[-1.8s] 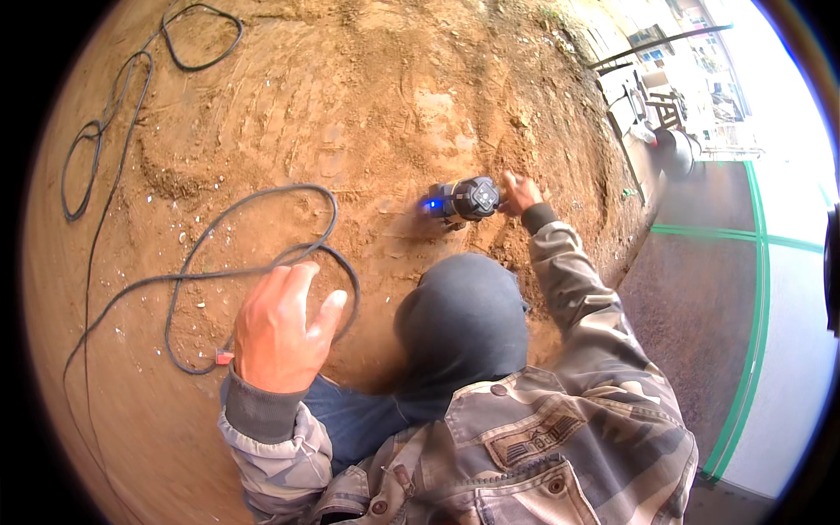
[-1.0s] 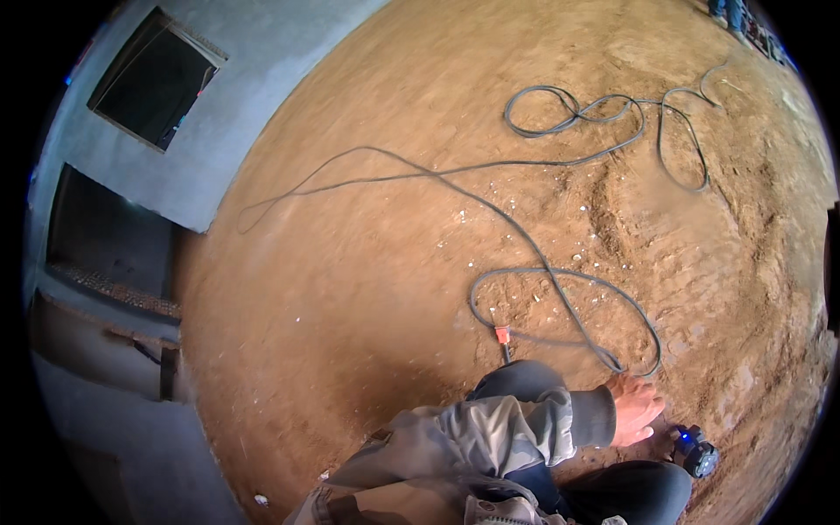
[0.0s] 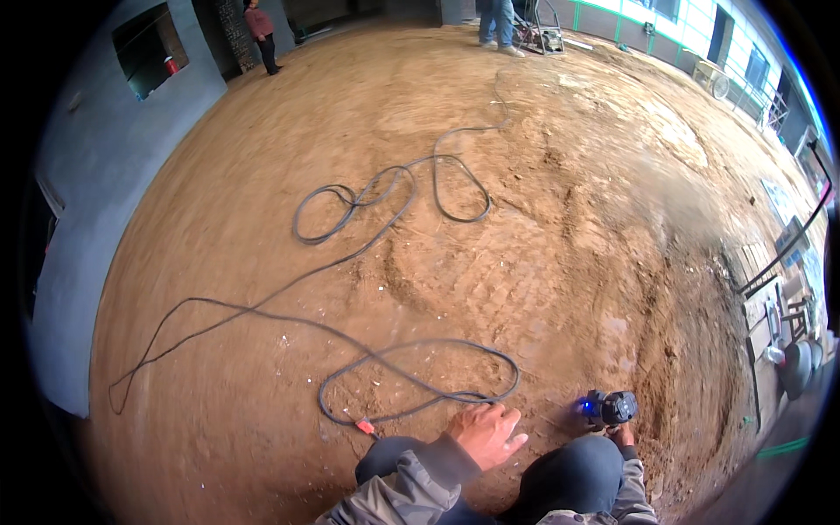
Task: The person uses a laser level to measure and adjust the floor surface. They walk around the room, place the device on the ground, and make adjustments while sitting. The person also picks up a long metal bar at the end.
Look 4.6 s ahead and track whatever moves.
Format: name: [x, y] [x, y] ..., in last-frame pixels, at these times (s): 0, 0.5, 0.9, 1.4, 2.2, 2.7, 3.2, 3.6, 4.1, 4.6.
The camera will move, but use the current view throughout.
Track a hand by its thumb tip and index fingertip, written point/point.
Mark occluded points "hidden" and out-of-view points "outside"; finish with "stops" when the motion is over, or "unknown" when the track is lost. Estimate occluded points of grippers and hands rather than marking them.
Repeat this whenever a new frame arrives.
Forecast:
left hand: [525, 437]/[512, 420] [525, 439]/[515, 419] [523, 440]/[512, 421] [521, 442]/[518, 419] [530, 440]/[516, 424] [527, 445]/[515, 428] [537, 449]/[528, 429] [545, 476]/[536, 459] outside outside
right hand: [629, 412]/[617, 426] [609, 408]/[638, 403] [608, 407]/[636, 402] [611, 402]/[642, 385] [612, 418]/[637, 384] [617, 420]/[635, 378] [629, 398]/[647, 369] [631, 407]/[649, 387] [621, 419]/[639, 404] [624, 416]/[644, 399]

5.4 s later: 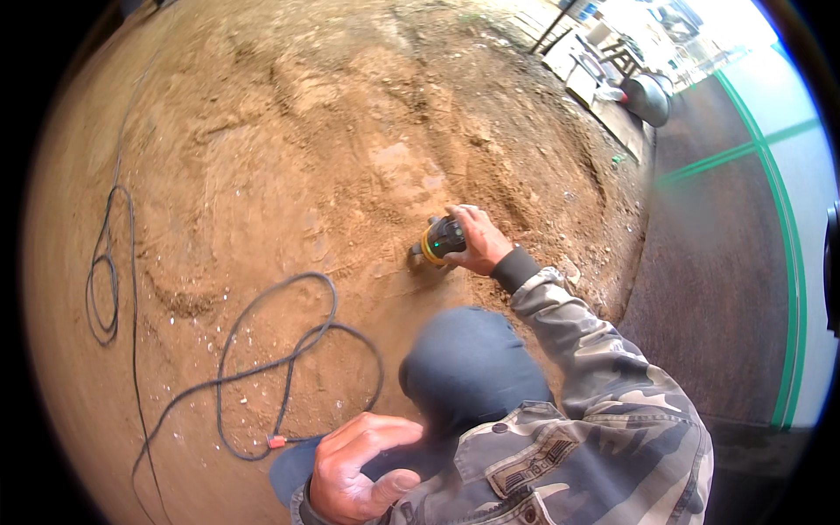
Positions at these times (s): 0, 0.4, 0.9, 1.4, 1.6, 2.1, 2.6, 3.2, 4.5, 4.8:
long black power cable: [190, 390] [190, 390] [190, 390] [190, 390] [190, 390] [190, 390] [185, 390] [112, 333] [166, 374] [166, 374]
left hand: [430, 485]/[414, 435] [390, 461]/[387, 425] [340, 351]/[344, 354] [342, 367]/[337, 369] [328, 390]/[321, 391] [334, 428]/[318, 419] [401, 476]/[364, 470] [389, 513]/[361, 512] [300, 336]/[298, 342] [275, 296]/[284, 300]
right hand: [450, 259]/[452, 208] [453, 303]/[456, 276] [509, 366]/[511, 354] [493, 250]/[497, 209] [473, 241]/[471, 194] [449, 256]/[444, 212] [330, 331]/[316, 311] [179, 4]/outside [439, 211]/[455, 164] [502, 249]/[523, 210]

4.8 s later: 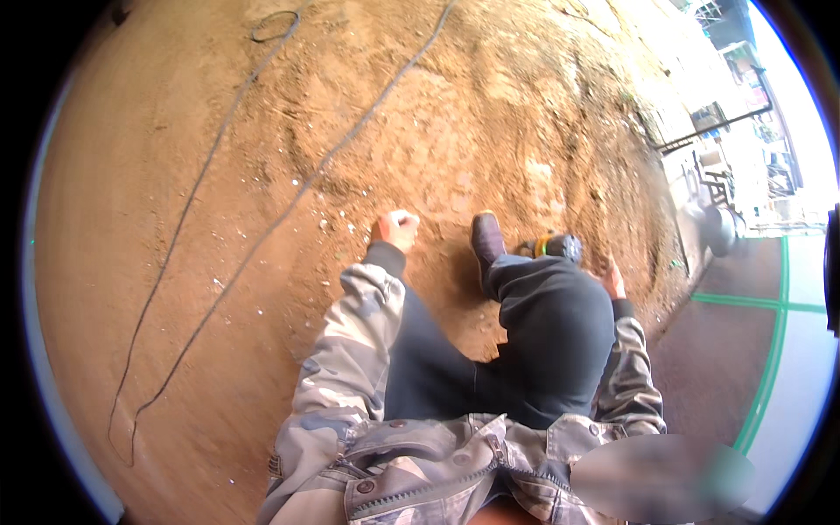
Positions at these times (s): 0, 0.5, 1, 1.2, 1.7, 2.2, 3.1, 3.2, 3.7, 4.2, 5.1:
black and yellow laser level: [556, 249] [546, 244] [551, 226] [536, 160] [442, 31] [413, 24] [419, 26] [419, 26] [419, 26] [421, 27] [414, 54]
long black power cable: [315, 175] [299, 188] [317, 168] [316, 173] [173, 44] [259, 15] stops
left hand: [415, 218]/[415, 225] [306, 201]/[302, 208] [326, 178]/[314, 166] [318, 170]/[313, 167] [200, 21]/[192, 22] [415, 29]/[408, 22] [366, 32]/[354, 41] [353, 40]/[343, 53] [385, 105]/[377, 119] [440, 63]/[430, 67] [420, 95]/[412, 98]
right hand: [582, 272]/[602, 255] [547, 261]/[564, 234] [551, 249]/[562, 224] [541, 185]/[546, 160] [446, 40]/[440, 22] [421, 32]/[410, 15] outside outside [400, 24]/[390, 26] [417, 38]/[409, 40] [423, 69]/[412, 71]

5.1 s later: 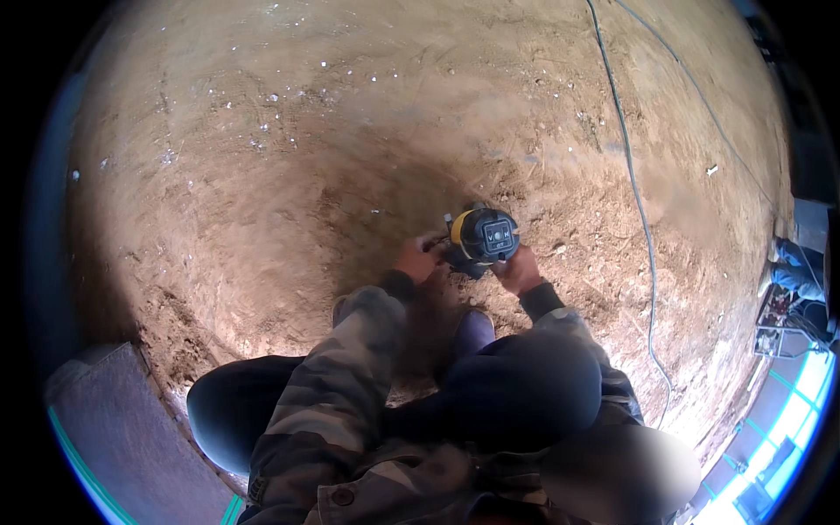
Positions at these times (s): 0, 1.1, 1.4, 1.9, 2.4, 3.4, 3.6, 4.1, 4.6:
black and yellow laser level: [482, 238] [477, 238] [479, 240] [468, 241] [465, 243] [467, 244] stops
left hand: [444, 248]/[447, 238] [449, 244]/[450, 233] [443, 222]/[442, 219] [440, 242]/[442, 238] [436, 244]/[442, 235] [439, 240]/[445, 231] [443, 240]/[447, 234] [442, 244]/[439, 231] [439, 246]/[442, 235]

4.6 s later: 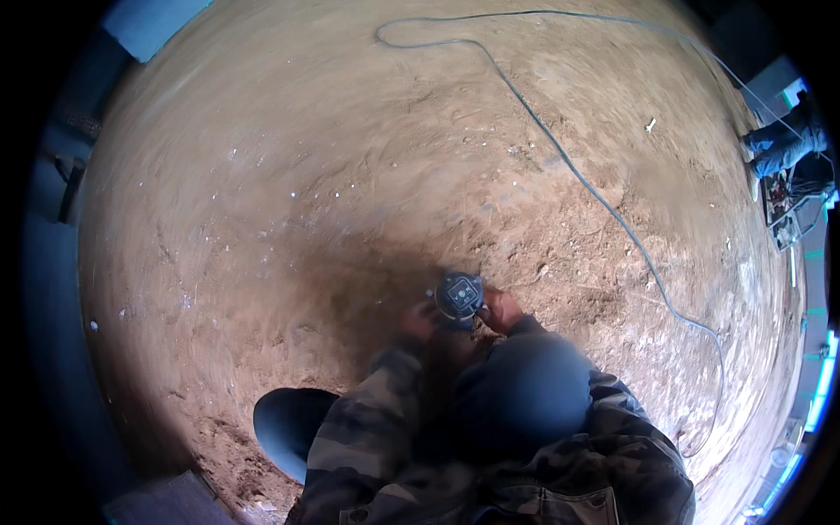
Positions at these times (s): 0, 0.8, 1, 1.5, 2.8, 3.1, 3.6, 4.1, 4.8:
black and yellow laser level: [458, 299] [465, 178] [463, 182] [465, 186] [464, 162] stops
left hand: [439, 313]/[438, 303] [439, 212]/[440, 202] [439, 207]/[439, 203] [446, 209]/[446, 211] [319, 146]/[320, 151] [320, 209]/[318, 214] [337, 207]/[332, 211] stops
right hand: [476, 309]/[471, 294] [480, 203]/[480, 193] [475, 203]/[475, 191] [478, 204]/[477, 189] [413, 133]/[416, 124] [422, 138]/[424, 129] [437, 140]/[440, 130] [430, 145]/[435, 134] [428, 148]/[432, 136]

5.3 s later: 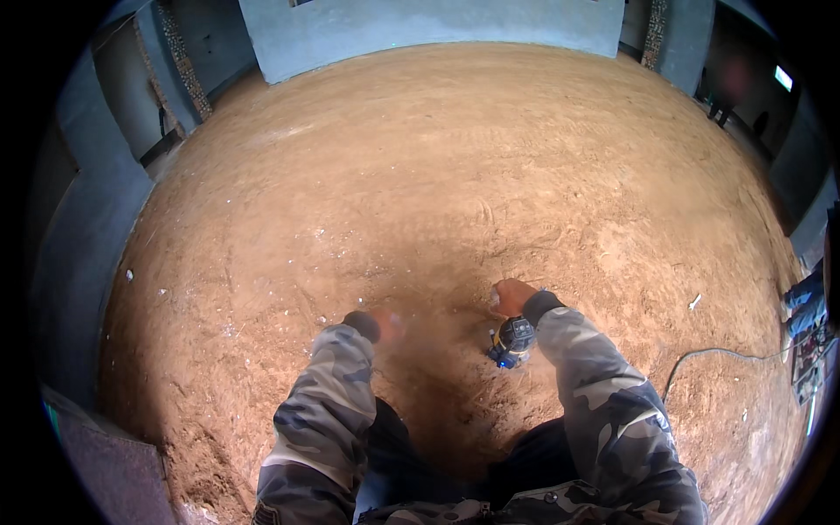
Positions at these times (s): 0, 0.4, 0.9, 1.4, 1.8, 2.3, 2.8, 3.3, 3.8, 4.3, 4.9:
black and yellow laser level: [512, 339] [512, 339] [512, 339] [512, 339] [512, 339] [512, 339] [512, 339] [512, 339] [493, 347] [499, 347] [500, 352]
left hand: [401, 332]/[394, 331] [400, 335]/[395, 331] [399, 335]/[394, 332] [400, 334]/[395, 333] [399, 334]/[396, 328] [389, 332]/[386, 329] [393, 335]/[389, 335] [430, 332]/[426, 325] [435, 342]/[430, 337] [444, 339]/[440, 334] [442, 341]/[437, 334]
right hand: [492, 310]/[500, 300] [491, 312]/[500, 301] [493, 311]/[498, 300] [491, 310]/[500, 302] [490, 309]/[499, 301] [484, 308]/[492, 301] [485, 315]/[493, 304] [494, 348]/[476, 316] [514, 353]/[497, 320] [520, 346]/[507, 320] [520, 346]/[507, 323]

